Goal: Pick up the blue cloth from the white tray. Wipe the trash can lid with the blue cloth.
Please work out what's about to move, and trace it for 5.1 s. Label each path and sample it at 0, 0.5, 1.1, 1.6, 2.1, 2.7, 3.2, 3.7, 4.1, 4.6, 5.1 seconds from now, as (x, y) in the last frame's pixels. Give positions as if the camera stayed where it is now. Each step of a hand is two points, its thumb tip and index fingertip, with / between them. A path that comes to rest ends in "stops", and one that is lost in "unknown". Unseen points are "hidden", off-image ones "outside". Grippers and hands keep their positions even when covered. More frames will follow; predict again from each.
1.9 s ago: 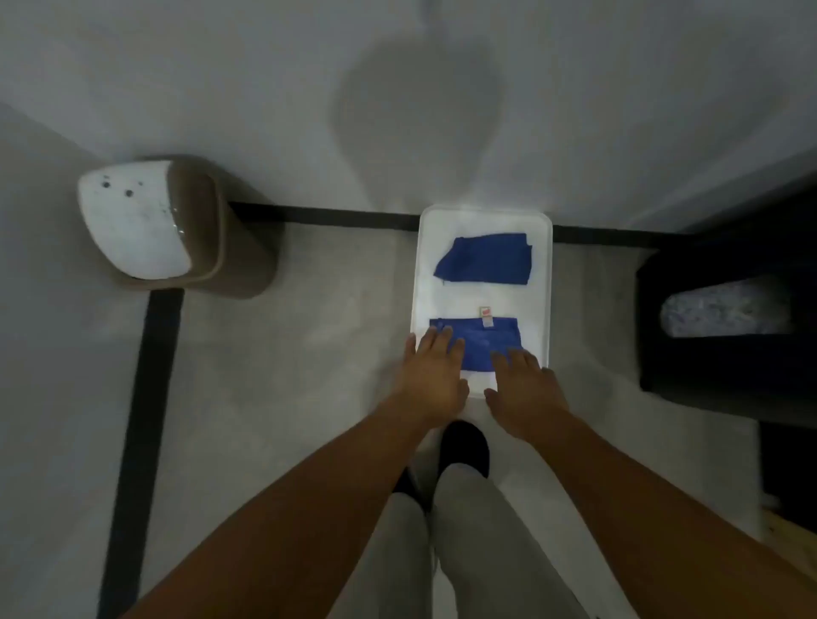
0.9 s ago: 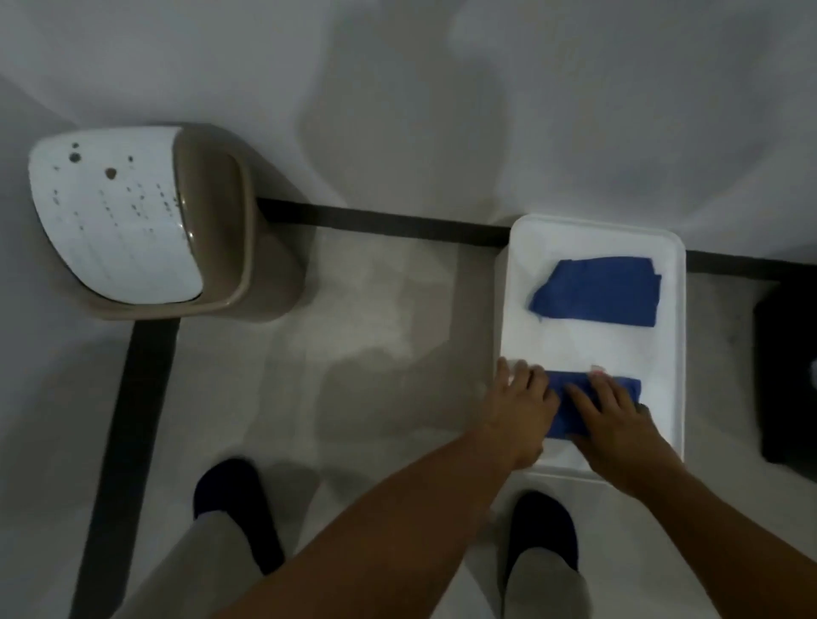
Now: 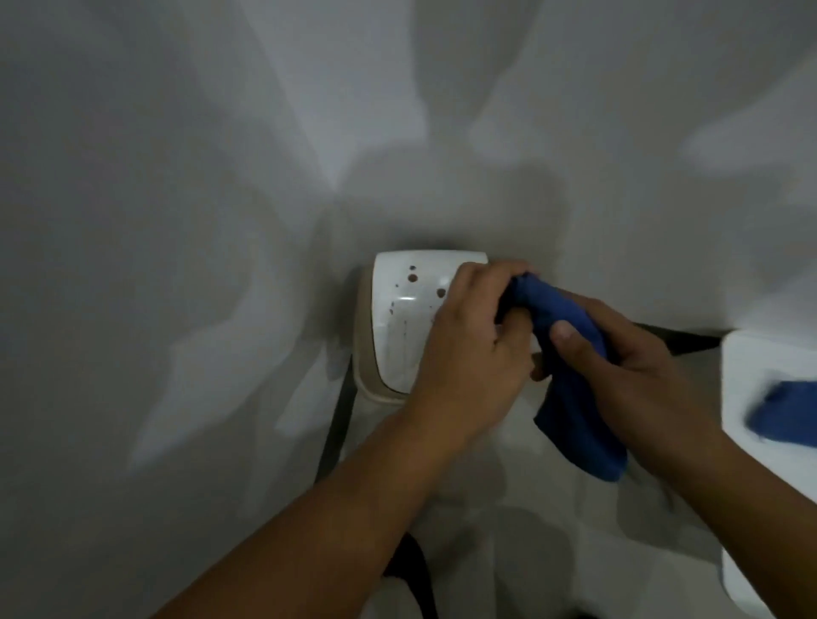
blue cloth with white tag: (569, 376) (483, 271) (453, 309) (465, 283) (402, 273) (421, 298) (444, 357) (447, 384) (445, 385) (477, 313) (439, 399)
brown trash can with white lid: (419, 325) (419, 325) (426, 322) (435, 324) (430, 328) (437, 335) (444, 323) (447, 324) (446, 323) (435, 326) (443, 322)
left hand: (519, 305)/(536, 274) (363, 263)/(369, 241) (376, 271)/(391, 249) (394, 303)/(398, 254) (395, 327)/(371, 260) (384, 323)/(377, 270) (393, 352)/(375, 280) (397, 357)/(378, 282) stops
right hand: (559, 322)/(535, 292) (499, 302)/(500, 253) (462, 392)/(454, 322) (480, 321)/(468, 277) (428, 289)/(394, 255) (460, 346)/(413, 302) (478, 416)/(438, 365) (473, 434)/(438, 392) (472, 440)/(438, 395) (490, 368)/(488, 312) (436, 438)/(433, 390)

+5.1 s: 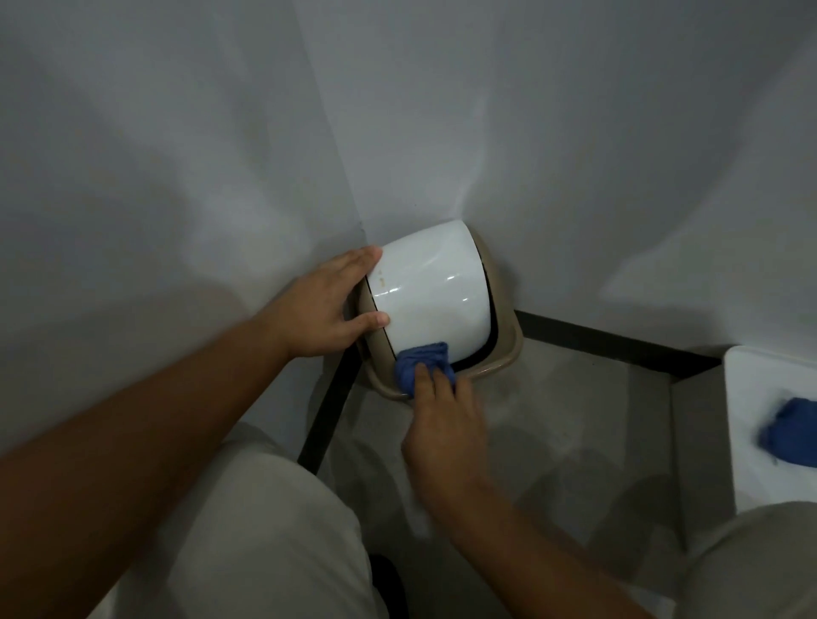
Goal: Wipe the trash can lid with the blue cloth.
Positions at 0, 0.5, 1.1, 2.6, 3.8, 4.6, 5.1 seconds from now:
blue cloth with white tag: (424, 368) (414, 255) (416, 234) (493, 299) (508, 283) (476, 371) (480, 366)
brown trash can with white lid: (437, 306) (413, 320) (437, 315) (438, 312) (450, 308) (449, 308) (455, 313)
left hand: (384, 317)/(373, 249) (397, 326)/(368, 222) (397, 324)/(371, 248) (401, 338)/(420, 272) (410, 335)/(425, 266) (402, 339)/(406, 251) (425, 323)/(413, 241)
right hand: (419, 410)/(419, 360) (420, 298)/(412, 238) (431, 237)/(410, 230) (489, 343)/(470, 298) (511, 322)/(507, 284) (454, 411)/(435, 368) (464, 413)/(461, 378)

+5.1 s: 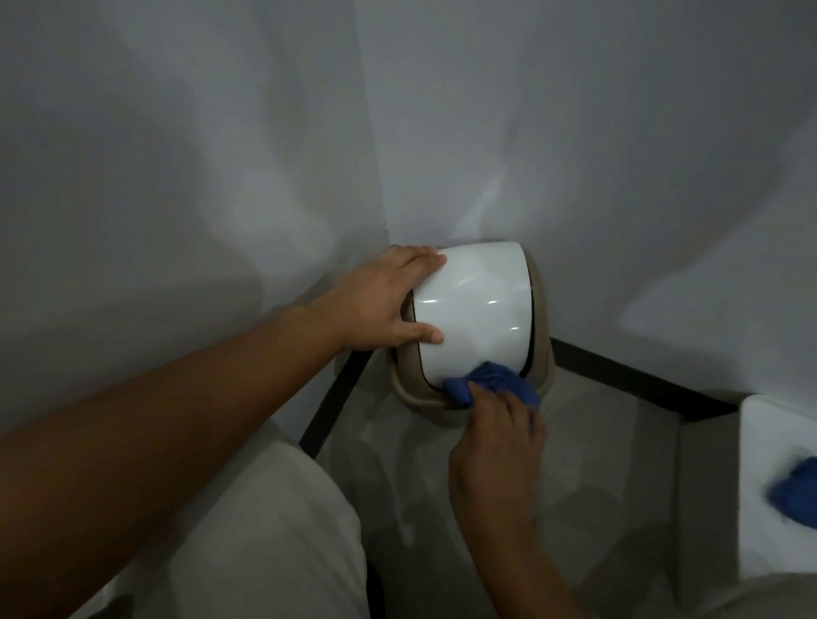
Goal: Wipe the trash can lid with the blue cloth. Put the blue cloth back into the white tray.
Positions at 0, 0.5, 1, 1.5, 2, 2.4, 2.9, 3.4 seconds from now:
blue cloth with white tag: (492, 384) (544, 258) (460, 290) (590, 350) (517, 248) (494, 242) (556, 277) outside
brown trash can with white lid: (472, 327) (470, 323) (452, 325) (474, 310) (450, 318) (428, 309) (436, 303) (479, 305)
left hand: (442, 334)/(439, 249) (429, 349)/(401, 302) (409, 329)/(399, 307) (433, 319)/(405, 263) (399, 248)/(409, 261) (385, 239)/(386, 242) (390, 217)/(383, 215) outside/(806, 334)
right hand: (469, 430)/(470, 393) (553, 268)/(548, 248) (419, 346)/(390, 314) (643, 297)/(625, 274) (529, 260)/(520, 243) (503, 256)/(493, 236) (591, 247)/(578, 228) outside

